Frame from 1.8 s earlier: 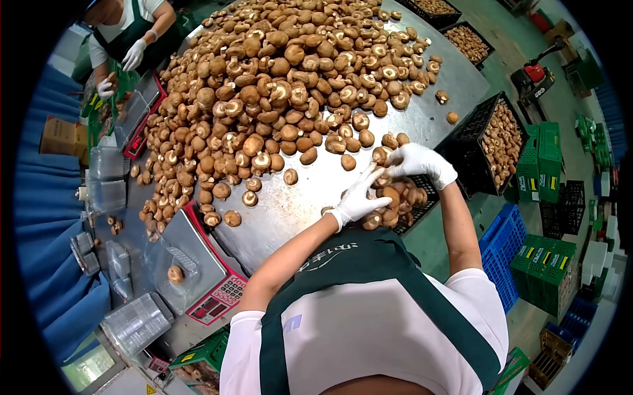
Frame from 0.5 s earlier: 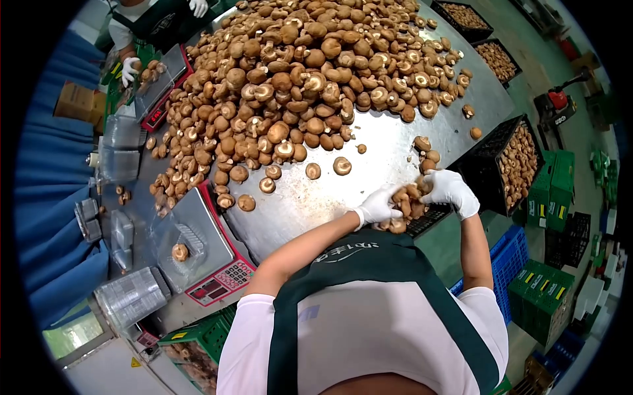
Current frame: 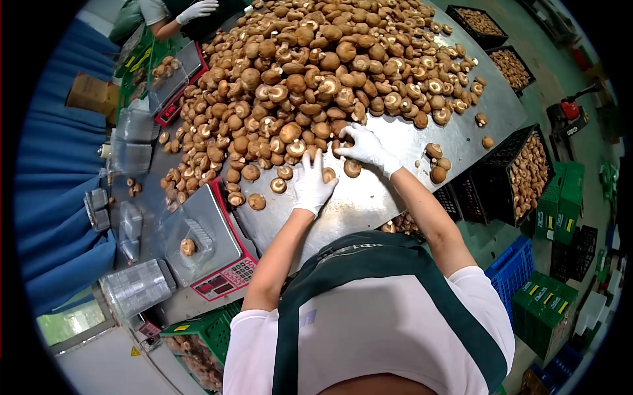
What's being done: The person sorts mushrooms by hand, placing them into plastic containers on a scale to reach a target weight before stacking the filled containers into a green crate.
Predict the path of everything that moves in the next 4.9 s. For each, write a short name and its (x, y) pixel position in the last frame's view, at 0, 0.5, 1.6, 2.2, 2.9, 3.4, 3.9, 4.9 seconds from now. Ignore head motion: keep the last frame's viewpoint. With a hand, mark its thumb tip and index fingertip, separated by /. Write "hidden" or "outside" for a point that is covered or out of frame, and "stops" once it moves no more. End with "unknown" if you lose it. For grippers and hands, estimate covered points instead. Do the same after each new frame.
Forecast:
bunch of small mushrooms: (437, 164) (419, 161) (424, 213) (428, 211) hidden hidden hidden hidden
few small brown mushrooms: hidden hidden (340, 163) (336, 176) (357, 196) (421, 192) hidden hidden
cluster of brown mushrooms: hidden hidden hidden hidden hidden (316, 157) (316, 170) (305, 201)
left hand: (334, 180)/(318, 150) (363, 214)/(366, 188) (410, 240)/(430, 222) (330, 180)/(325, 163) (359, 203)/(352, 193) (365, 200)/(369, 191) (314, 191)/(304, 165) (305, 205)/(289, 178)
right hand: (339, 151)/(343, 136) (423, 142)/(425, 135) (438, 216)/(435, 197) (373, 199)/(371, 192) (361, 205)/(364, 193) (416, 201)/(418, 190) (340, 173)/(339, 164) (317, 204)/(314, 183)

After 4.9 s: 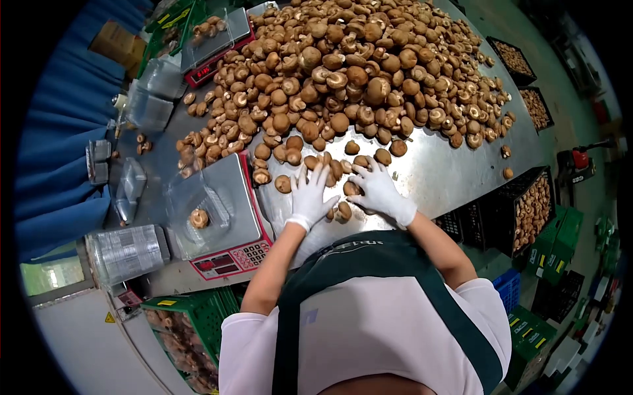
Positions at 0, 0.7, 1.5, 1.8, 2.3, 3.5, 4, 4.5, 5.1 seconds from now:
round pale-rimmed mushroom: hidden hidden (406, 132) (406, 132) (438, 152) (443, 159) stops
cluster of brown mushrooms: (341, 193) (341, 213) (341, 213) (341, 213) (341, 213) (341, 213) hidden hidden hidden
cluster of brown mushrooms: (336, 126) (346, 137) (338, 139) (349, 138) (364, 175) stops
handful of brown mushrooms: hidden hidden hidden hidden (302, 167) (325, 195) (347, 209) (349, 209) (340, 212)
left hand: (337, 197)/(327, 167) (334, 160)/(324, 129) (324, 151)/(316, 138) (351, 147)/(340, 132) (299, 163)/(295, 152) (309, 183)/(330, 176) (332, 180)/(355, 182) (331, 184)/(358, 186) (310, 198)/(339, 188)
right hand: (351, 198)/(352, 177) (358, 153)/(361, 128) (353, 129)/(349, 108) (360, 135)/(360, 118) (449, 151)/(439, 140) (394, 145)/(392, 127) (394, 151)/(374, 154) (386, 182)/(380, 171) (398, 166)/(400, 154)

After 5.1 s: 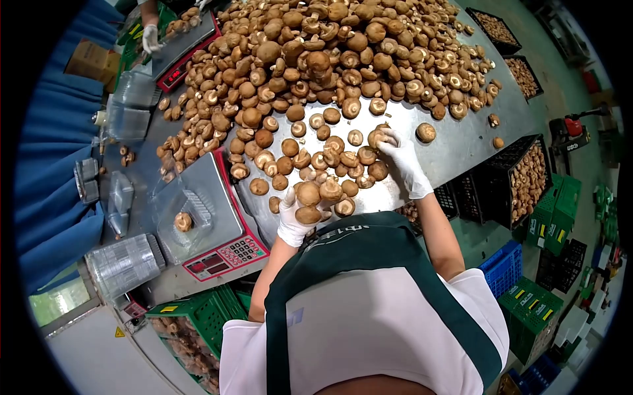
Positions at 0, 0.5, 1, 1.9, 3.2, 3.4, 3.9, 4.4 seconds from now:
handful of brown mushrooms: (315, 199) (321, 196) (310, 193) (320, 194) (176, 217) (176, 232) stops
brown mushroom: (378, 138) (368, 144) (400, 157) hidden hidden hidden hidden hidden
large brown mushroom: hidden hidden hidden (347, 129) (364, 153) (362, 157) (373, 147) (379, 155)
left hand: (285, 188)/(315, 174) (299, 179)/(327, 171) (288, 188)/(308, 172) (294, 173)/(320, 167) (181, 223)/(166, 212) (208, 201)/(196, 192) (321, 217)/(321, 198) (326, 208)/(322, 193)
right hand: (377, 144)/(378, 132) (378, 145)/(359, 148) (405, 153)/(401, 155) (362, 124)/(347, 126) (361, 151)/(360, 142) (355, 168)/(356, 153) (381, 143)/(376, 138) (361, 184)/(354, 173)

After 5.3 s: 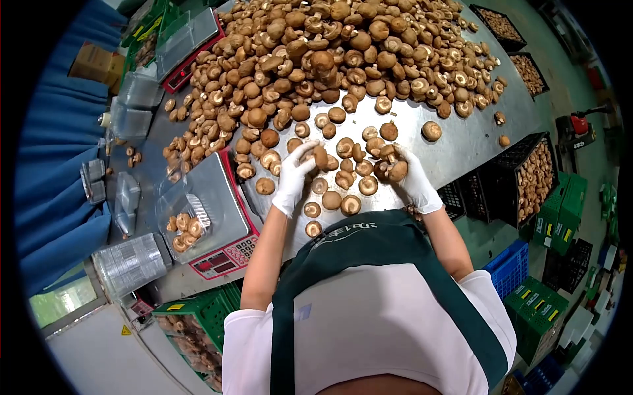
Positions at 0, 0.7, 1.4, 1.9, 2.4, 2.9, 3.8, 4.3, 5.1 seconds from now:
handful of brown mushrooms: (315, 158) (319, 194) (327, 194) (323, 191) (274, 190) (185, 219) stops
large brown mushroom: (397, 170) (380, 171) (343, 156) (332, 176) (387, 185) (403, 169) hidden hidden hidden
brown mushroom: hidden hidden hidden hidden (330, 201) (330, 201) (332, 197) (339, 184) (297, 207)
dark brown mushrooms: hidden hidden hidden hidden hidden (383, 170) (385, 161) (383, 163) (372, 185)
left hand: (315, 159)/(316, 141) (304, 176)/(323, 168) (318, 180)/(330, 171) (340, 186)/(326, 169) (277, 190)/(268, 175) (191, 215)/(175, 205) (335, 216)/(341, 196) (328, 180)/(338, 177) (290, 192)/(297, 192)
right hand: (397, 145)/(384, 146) (323, 185)/(321, 169) (355, 155)/(340, 151) (346, 176)/(339, 167) (392, 185)/(383, 176) (397, 174)/(396, 166) (396, 149)/(373, 156) (391, 152)/(372, 156) (361, 169)/(354, 171)

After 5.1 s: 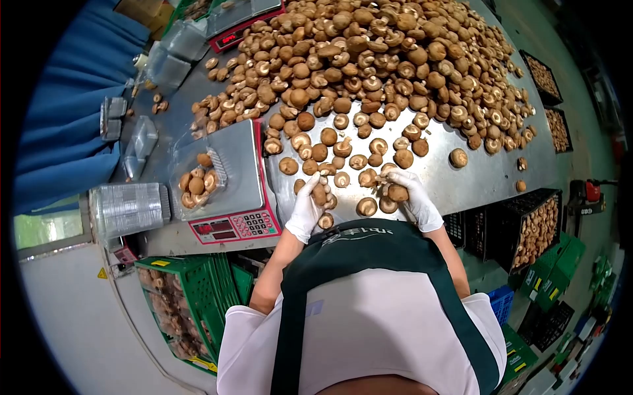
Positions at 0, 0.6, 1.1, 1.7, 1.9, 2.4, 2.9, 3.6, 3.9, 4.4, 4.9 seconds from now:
large orange-brown mushroom: (306, 120) (306, 120) (306, 120) (263, 167) (240, 178) (224, 175) (209, 173) stops
brown mushroom: (319, 194) (321, 223) (287, 223) (220, 209) (206, 202) (188, 197) (183, 199) (177, 195) stops
dark brown mushrooms: (397, 192) (354, 186) (312, 166) (264, 185) (245, 197) (233, 193) (210, 179) (205, 179) (209, 178) (205, 180) (205, 184)
left hand: (316, 178)/(322, 180) (329, 213)/(335, 207) (292, 209)/(302, 208) (227, 210)/(232, 188) (231, 205)/(206, 177) (209, 195)/(191, 176) (200, 190)/(184, 178) (191, 187)/(185, 175) stops
right hand: (390, 174)/(383, 174) (344, 175)/(343, 174) (293, 152)/(305, 141) (256, 167)/(252, 165) (237, 179)/(233, 173) (227, 179)/(226, 170) (206, 182)/(206, 174) (199, 183)/(199, 173) (202, 183)/(204, 175) (200, 184)/(202, 175) (203, 183)/(199, 178)

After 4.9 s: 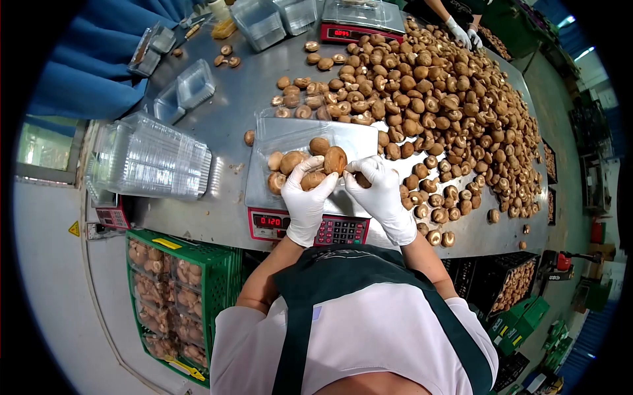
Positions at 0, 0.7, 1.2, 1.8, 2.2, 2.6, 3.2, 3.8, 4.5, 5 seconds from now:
large orange-brown mushroom: (335, 161) (327, 151) (325, 153) (309, 146) (272, 154) (367, 209) (260, 169) (286, 180) (298, 175) (371, 206)
brown mushroom: (314, 180) (305, 156) (297, 144) stops
dark brown mushrooms: (362, 179) (434, 183) (419, 207) (381, 170) (334, 160) (343, 167) (354, 169) (333, 164) (330, 158) hidden
left hand: (333, 175)/(323, 160) (319, 159)/(312, 138) (307, 147)/(304, 127) (315, 167)/(308, 130) (285, 171)/(266, 137) (364, 229)/(366, 195) (272, 175)/(252, 158) (296, 189)/(276, 166) (308, 185)/(287, 161) (375, 225)/(368, 184)
right hand: (348, 176)/(350, 169) (424, 177)/(426, 172) (418, 189)/(410, 189) (380, 174)/(372, 157) (336, 178)/(339, 142) (349, 179)/(354, 149) (355, 175)/(356, 152) (337, 170)/(343, 143) (339, 168)/(335, 142) (383, 210)/(360, 187)

